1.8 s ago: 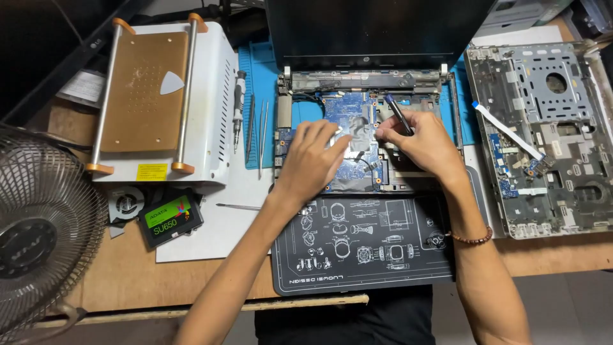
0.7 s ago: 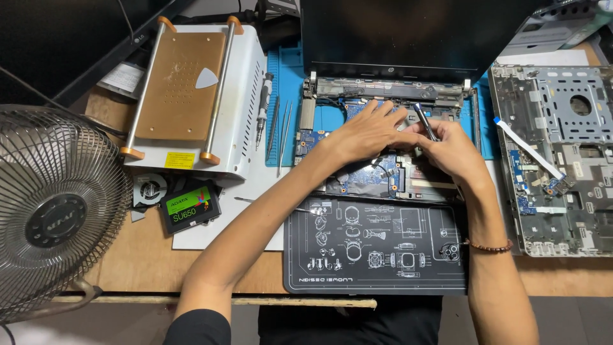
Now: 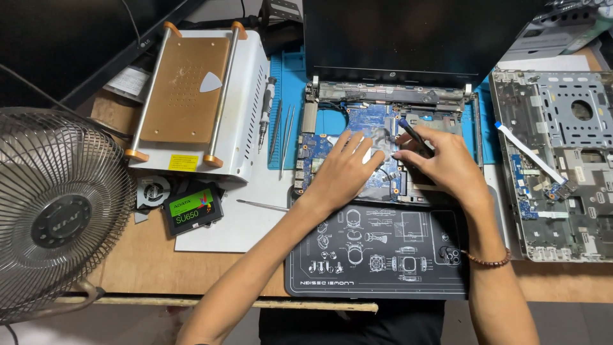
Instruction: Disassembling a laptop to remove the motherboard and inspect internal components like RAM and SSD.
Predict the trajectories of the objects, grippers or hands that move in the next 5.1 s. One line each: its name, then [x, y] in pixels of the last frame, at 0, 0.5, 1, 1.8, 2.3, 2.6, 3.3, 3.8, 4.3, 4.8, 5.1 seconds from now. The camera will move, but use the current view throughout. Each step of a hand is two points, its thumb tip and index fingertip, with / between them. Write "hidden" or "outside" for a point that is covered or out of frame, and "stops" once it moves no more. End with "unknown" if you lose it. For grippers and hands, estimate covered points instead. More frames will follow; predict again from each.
black screwdriver with blue cap: [417, 140] [412, 142] [408, 143] [403, 144] [402, 144] [402, 143] [399, 141] [333, 213] [345, 225] stops
left hand: [362, 167]/[376, 156] [342, 149]/[343, 145] [332, 145]/[335, 142] [331, 143]/[333, 139] [333, 142]/[334, 140] [333, 143]/[334, 140] [334, 143]/[335, 141] [331, 141]/[333, 139] [292, 127]/[305, 121] [295, 128]/[307, 125] [298, 129]/[311, 128]
right hand: [397, 157]/[395, 143] [406, 157]/[400, 147] [402, 159]/[403, 148] [396, 158]/[401, 148] [391, 153]/[397, 146] [392, 152]/[399, 148] [398, 150]/[404, 147] [360, 221]/[353, 212] [358, 233]/[348, 224] [338, 192]/[336, 176] [330, 174]/[330, 161]

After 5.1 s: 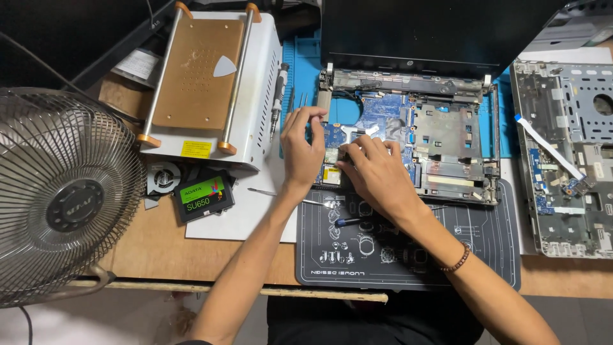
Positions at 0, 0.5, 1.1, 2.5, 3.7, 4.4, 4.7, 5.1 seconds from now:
small green Wi-Fi card with wires: [332, 155] [335, 155] [345, 148] hidden [517, 103] [481, 95] stops
left hand: [313, 116]/[327, 116] [318, 117]/[329, 117] [333, 118]/[340, 119] [340, 127]/[339, 138] [342, 125]/[340, 135] [338, 124]/[336, 134] [326, 117]/[331, 122] [324, 118]/[330, 114]
right hand: [343, 164]/[343, 150] [340, 160]/[344, 150] [347, 151]/[349, 146] [522, 119]/[524, 124] [530, 104]/[530, 98] [467, 117]/[472, 111] [421, 111]/[419, 109] [409, 122]/[414, 118]

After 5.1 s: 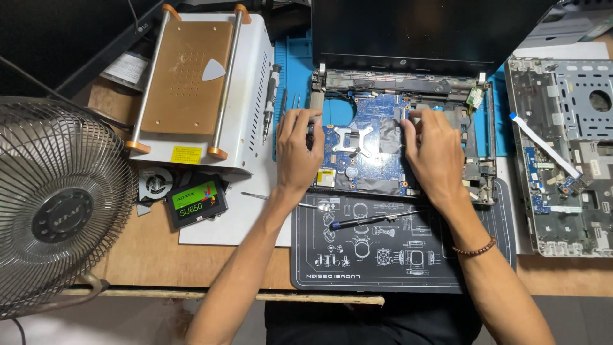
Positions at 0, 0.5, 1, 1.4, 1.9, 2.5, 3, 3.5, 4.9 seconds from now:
right hand: [404, 122]/[409, 118] [406, 126]/[410, 132] [406, 126]/[410, 132] [406, 126]/[410, 132] [405, 126]/[410, 131] [414, 119]/[411, 128] [415, 121]/[411, 130] [419, 118]/[412, 129] [426, 113]/[412, 119]

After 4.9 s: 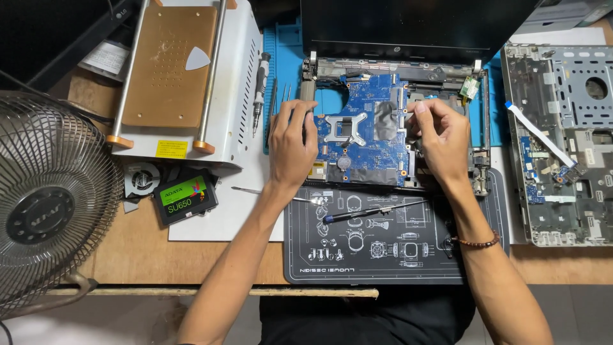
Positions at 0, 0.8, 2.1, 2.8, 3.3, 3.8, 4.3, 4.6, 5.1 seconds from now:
left hand: [307, 115]/[318, 108] [286, 110]/[296, 101] [295, 108]/[301, 101] [296, 107]/[299, 103] [298, 118]/[301, 107] [295, 118]/[302, 107] [297, 111]/[302, 108] [298, 111]/[301, 112] [301, 82]/[309, 83]
right hand: [418, 104]/[405, 110] [390, 120]/[402, 117] [394, 112]/[396, 105] [396, 109]/[397, 102] [396, 110]/[398, 106] [392, 113]/[398, 114] [406, 102]/[402, 92] [403, 106]/[399, 97] [403, 110]/[401, 100]

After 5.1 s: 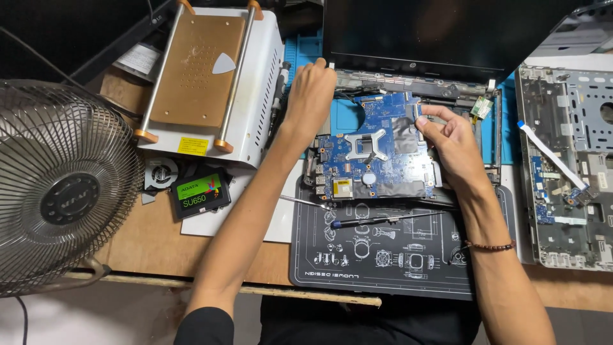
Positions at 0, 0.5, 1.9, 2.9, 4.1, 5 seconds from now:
blue laptop motherboard: [381, 147] [381, 147] [399, 131] [388, 132] [388, 137] [378, 141]
left hand: [317, 91]/[325, 92] [316, 85]/[324, 85] [326, 76]/[318, 85] [342, 113]/[350, 120] [342, 116]/[347, 125] [335, 124]/[340, 136]
right hand: [415, 122]/[413, 112] [415, 122]/[413, 111] [441, 109]/[440, 100] [456, 98]/[450, 91] [455, 97]/[450, 93] unknown

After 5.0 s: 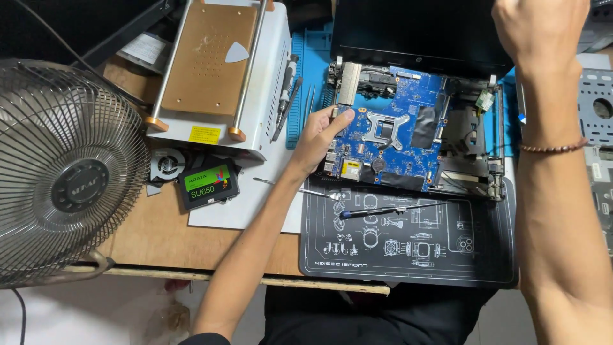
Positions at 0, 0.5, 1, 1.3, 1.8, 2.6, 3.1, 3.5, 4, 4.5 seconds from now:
blue laptop motherboard: [396, 130] [398, 132] [395, 133] [372, 156] [356, 170] [370, 165] [361, 167] [350, 175] [305, 229] [315, 229]
small USB board with white ribbon cable: [560, 152] [560, 152] [560, 152] [560, 152] [560, 152] [555, 154] [553, 145] [500, 145] [228, 69] [216, 66]
left hand: [353, 113]/[356, 125] [359, 112]/[363, 119] [350, 113]/[350, 122] [327, 135]/[329, 143] [308, 151]/[312, 158] [320, 148]/[326, 155] [312, 146]/[322, 154] [301, 158]/[311, 163] [266, 214]/[265, 223] [272, 219]/[273, 227]

